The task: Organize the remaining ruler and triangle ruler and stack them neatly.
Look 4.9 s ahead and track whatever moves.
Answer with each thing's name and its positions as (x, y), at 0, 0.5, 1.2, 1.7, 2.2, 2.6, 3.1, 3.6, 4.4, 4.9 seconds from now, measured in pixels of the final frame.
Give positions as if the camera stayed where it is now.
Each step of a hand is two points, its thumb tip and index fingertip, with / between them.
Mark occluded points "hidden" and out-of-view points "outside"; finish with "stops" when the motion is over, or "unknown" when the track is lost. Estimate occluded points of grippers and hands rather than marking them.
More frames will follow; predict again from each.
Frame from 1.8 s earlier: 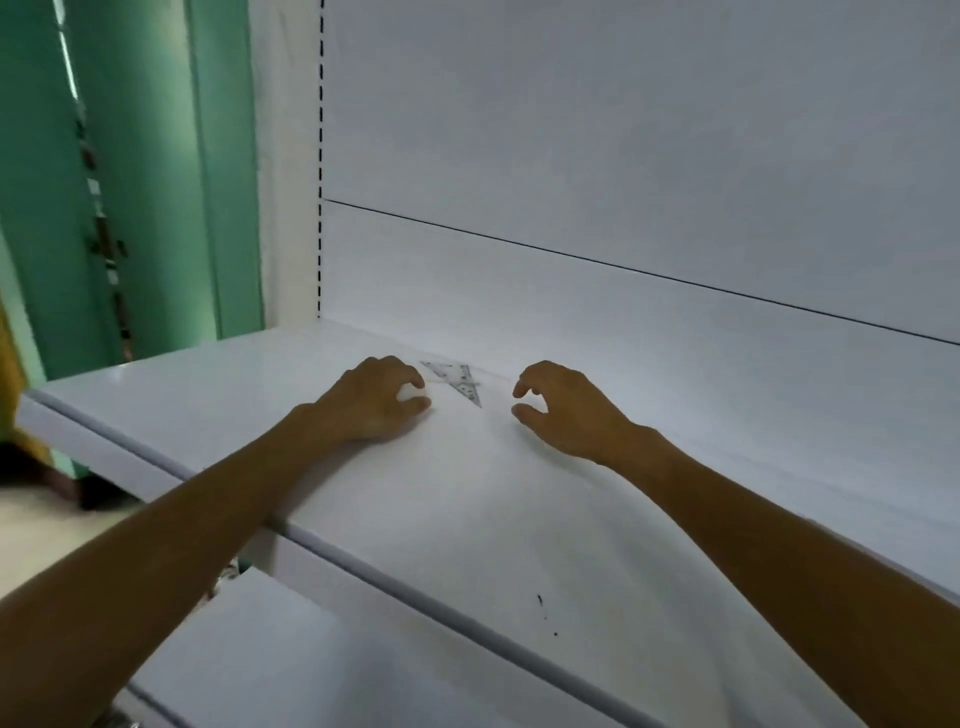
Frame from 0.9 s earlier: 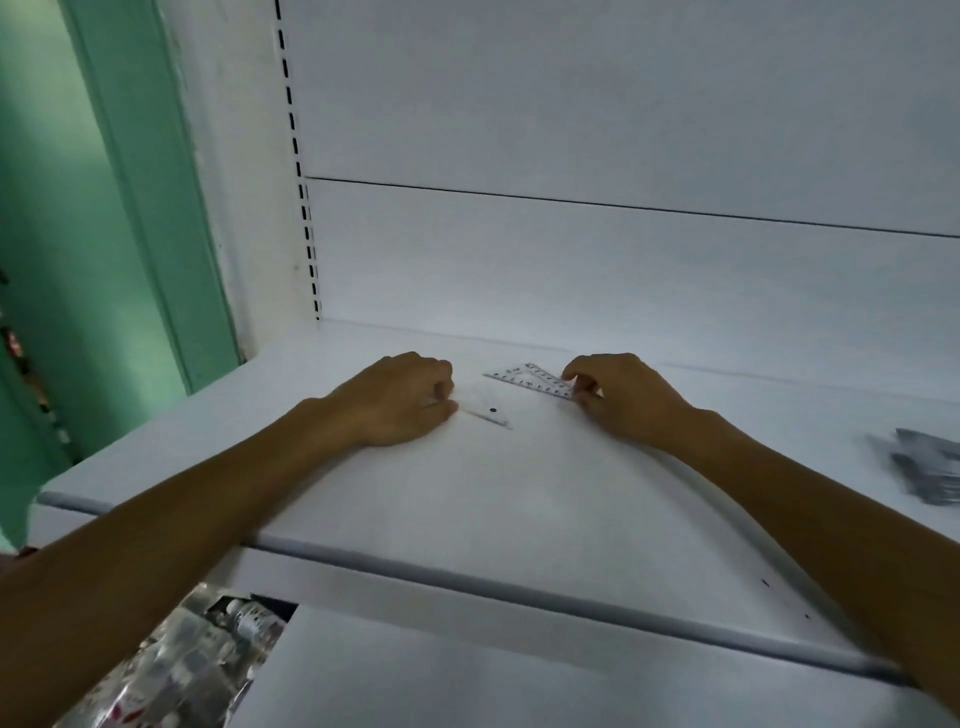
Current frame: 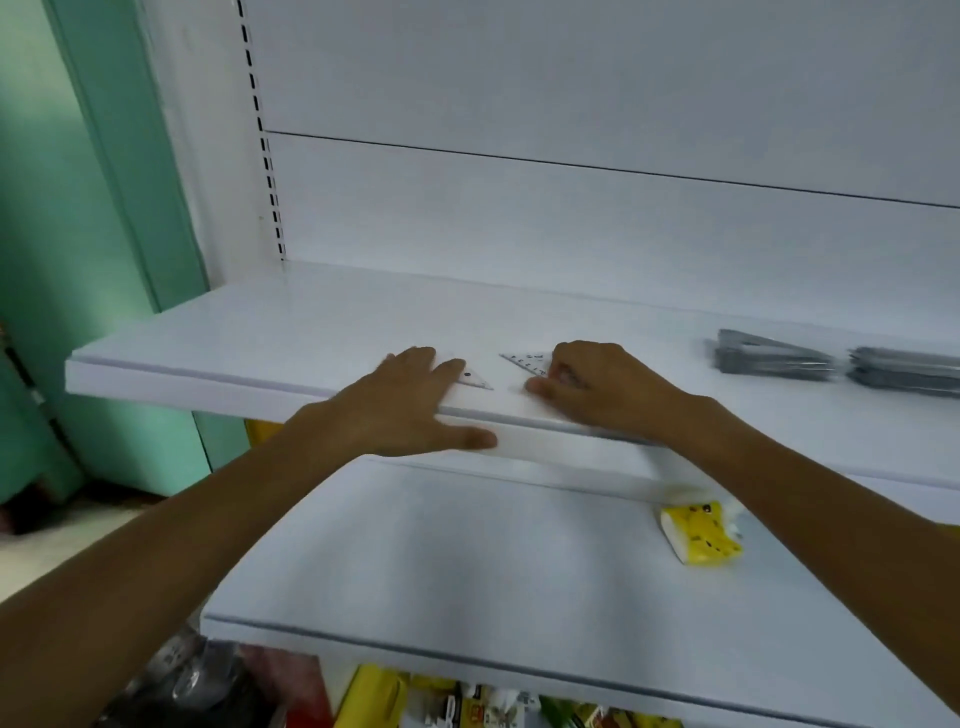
clear triangle ruler with black numbers: (535, 363) (636, 424) (837, 391) outside outside outside outside outside outside (924, 341)
clear triangle ruler with black dot: (463, 375) (517, 410) (717, 383) (947, 406) outside outside outside outside hidden hidden
left hand: (490, 433)/(462, 362) (452, 418)/(507, 383) (715, 386)/(725, 368) outside outside outside outside outside outside (861, 409)/(819, 393)
right hand: (526, 380)/(556, 386) (688, 443)/(646, 425) (851, 392)/(836, 401) outside outside outside outside outside outside (918, 364)/(880, 319)

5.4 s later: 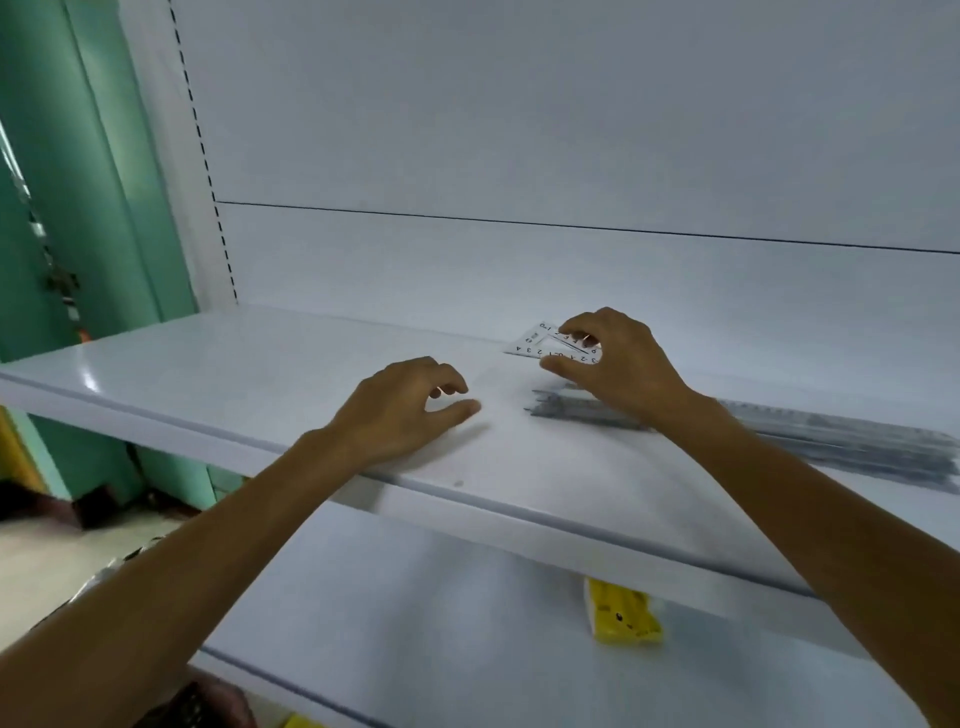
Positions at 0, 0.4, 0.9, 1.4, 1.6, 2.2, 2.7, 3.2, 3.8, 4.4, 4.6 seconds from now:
clear triangle ruler with black numbers: (550, 344) (571, 348) (565, 385) (573, 385) (573, 385) hidden hidden hidden hidden hidden hidden
left hand: (477, 401)/(468, 394) (483, 410)/(477, 400) (485, 425)/(485, 402) (489, 416)/(480, 391) (529, 412)/(512, 371) (572, 416)/(556, 366) (552, 407)/(553, 364) (557, 397)/(557, 369) (556, 408)/(562, 365) (529, 407)/(554, 366) (546, 411)/(556, 360)
right hand: (541, 359)/(558, 332) (563, 362)/(579, 342) (560, 399)/(574, 382) (602, 362)/(622, 330) (595, 393)/(613, 338) (594, 422)/(598, 370) (591, 419)/(591, 376) (585, 397)/(584, 370) (589, 424)/(592, 372) (601, 421)/(594, 391) (598, 424)/(593, 393)

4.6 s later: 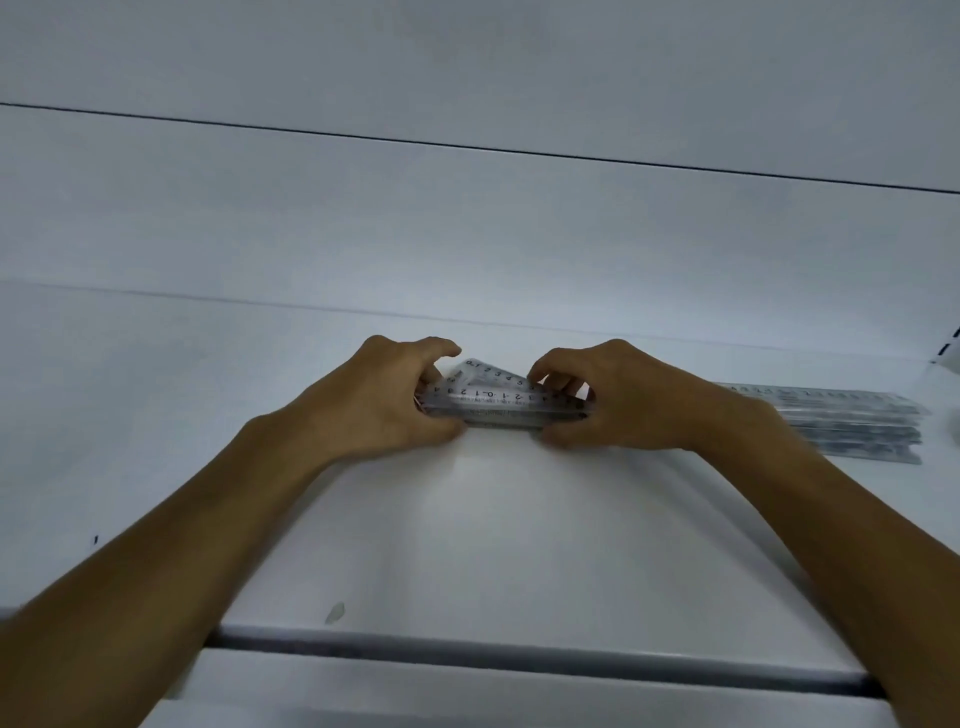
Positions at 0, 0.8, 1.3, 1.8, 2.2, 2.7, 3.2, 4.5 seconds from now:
left hand: (464, 423)/(470, 344) (487, 398)/(480, 337) (478, 422)/(469, 342) (443, 410)/(462, 350) (436, 395)/(455, 339) (472, 391)/(466, 344) (472, 408)/(467, 341) (448, 407)/(432, 410)
right hand: (538, 433)/(523, 386) (535, 411)/(529, 374) (553, 439)/(533, 371) (566, 431)/(537, 373) (578, 420)/(543, 372) (562, 404)/(549, 382) (563, 407)/(548, 386) (481, 431)/(475, 386)

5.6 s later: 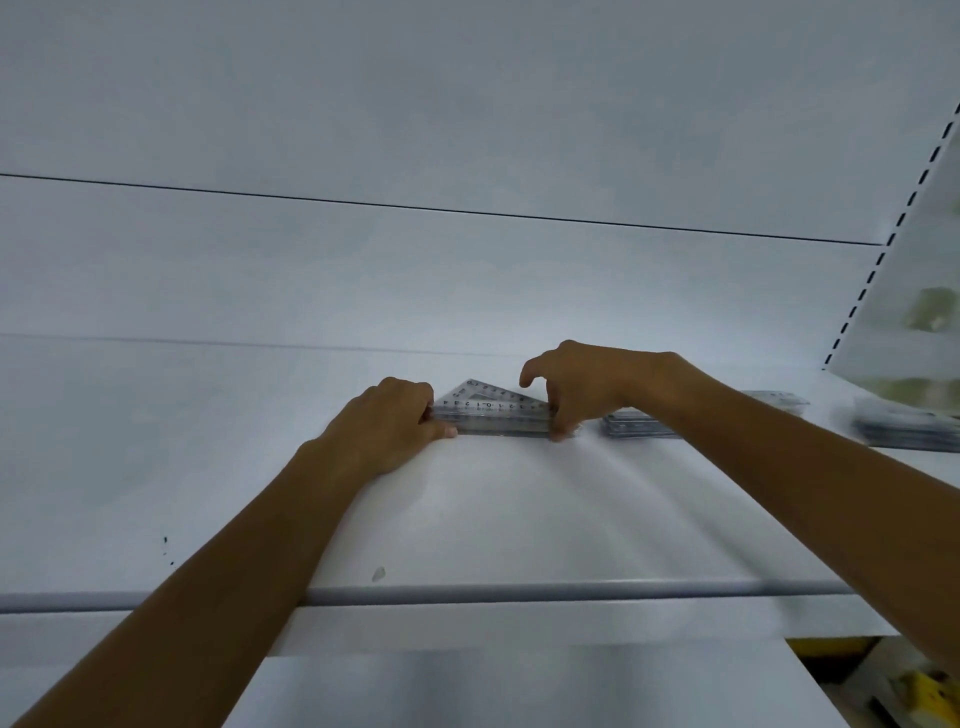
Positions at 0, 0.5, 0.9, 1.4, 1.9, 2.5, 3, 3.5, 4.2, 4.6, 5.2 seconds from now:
stack of numbered triangle rulers: (487, 410) (481, 412) (477, 410) (486, 413) (602, 413) stops
stack of straight rulers: (645, 422) (645, 422) (645, 422) (645, 422) (645, 422) (687, 415) (697, 421) (703, 425) (702, 424) (704, 423) (719, 424)
left hand: (454, 422)/(418, 423) (434, 420)/(408, 423) (429, 421)/(403, 426) (426, 406)/(405, 413) (606, 375)/(575, 334) (678, 443)/(652, 390) (678, 446)/(661, 410) (689, 451)/(666, 414) (675, 452)/(651, 415) (674, 445)/(650, 414) (682, 437)/(663, 422)
right hand: (547, 437)/(520, 384) (543, 440)/(531, 401) (542, 438)/(535, 409) (534, 437)/(522, 396) (736, 411)/(705, 354) (766, 445)/(716, 388) (768, 446)/(738, 405) (778, 453)/(759, 415) (762, 452)/(742, 407) (767, 451)/(767, 425) (824, 436)/(800, 418)

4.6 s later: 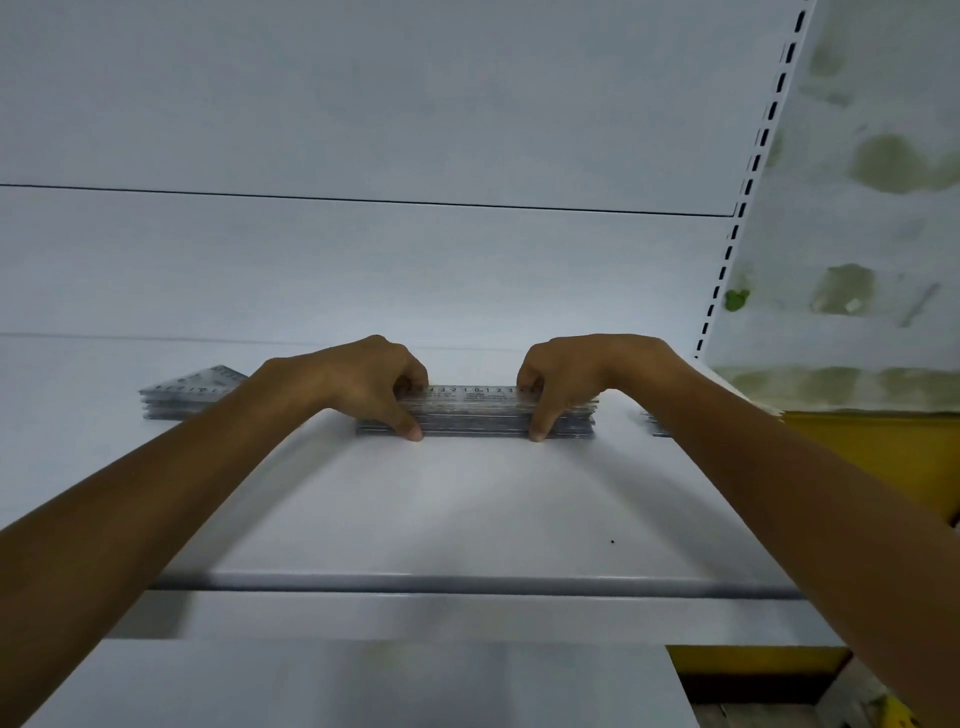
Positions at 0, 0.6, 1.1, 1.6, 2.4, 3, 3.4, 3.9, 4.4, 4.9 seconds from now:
left hand: (425, 434)/(421, 401) (380, 423)/(368, 407) (401, 426)/(375, 407) (380, 432)/(371, 413) (395, 427)/(390, 418) (361, 422)/(345, 350) (357, 428)/(353, 353) (396, 409)/(401, 335) (384, 436)/(388, 399) (404, 427)/(400, 397)
right hand: (526, 440)/(542, 413) (605, 425)/(594, 406) (606, 427)/(587, 423) (607, 428)/(589, 418) (606, 430)/(587, 418) (613, 419)/(595, 392) (601, 432)/(579, 427) (555, 424)/(542, 332) (557, 443)/(542, 398) (547, 444)/(545, 411)

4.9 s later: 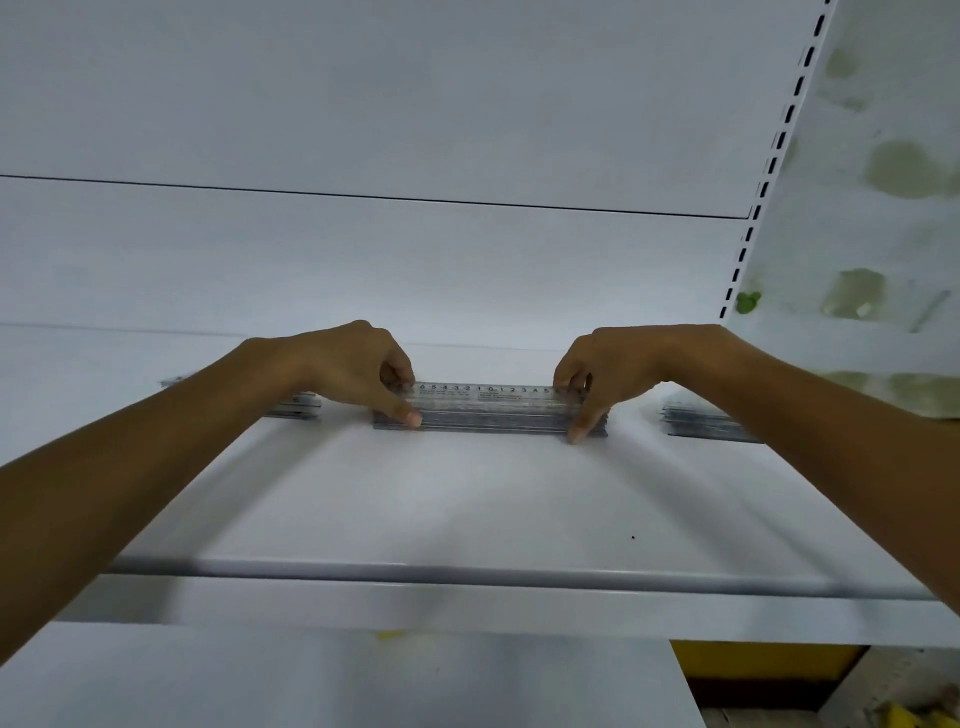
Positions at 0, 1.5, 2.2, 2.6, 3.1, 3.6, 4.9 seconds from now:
stack of straight rulers: (489, 408) (524, 409) stops
stack of plain triangle rulers: (702, 422) (702, 422) (740, 417) (745, 417) (748, 421) (755, 421) (746, 423)
left hand: (422, 421)/(416, 392) (605, 364)/(600, 338) (703, 425)/(678, 379) (695, 424)/(679, 377) (700, 431)/(687, 381) (727, 428)/(683, 397) (706, 431)/(681, 405)
right hand: (563, 441)/(561, 408) (646, 392)/(638, 328) (733, 439)/(699, 361) (738, 442)/(718, 383) (741, 447)/(749, 412) (746, 453)/(747, 430) (714, 445)/(684, 403)

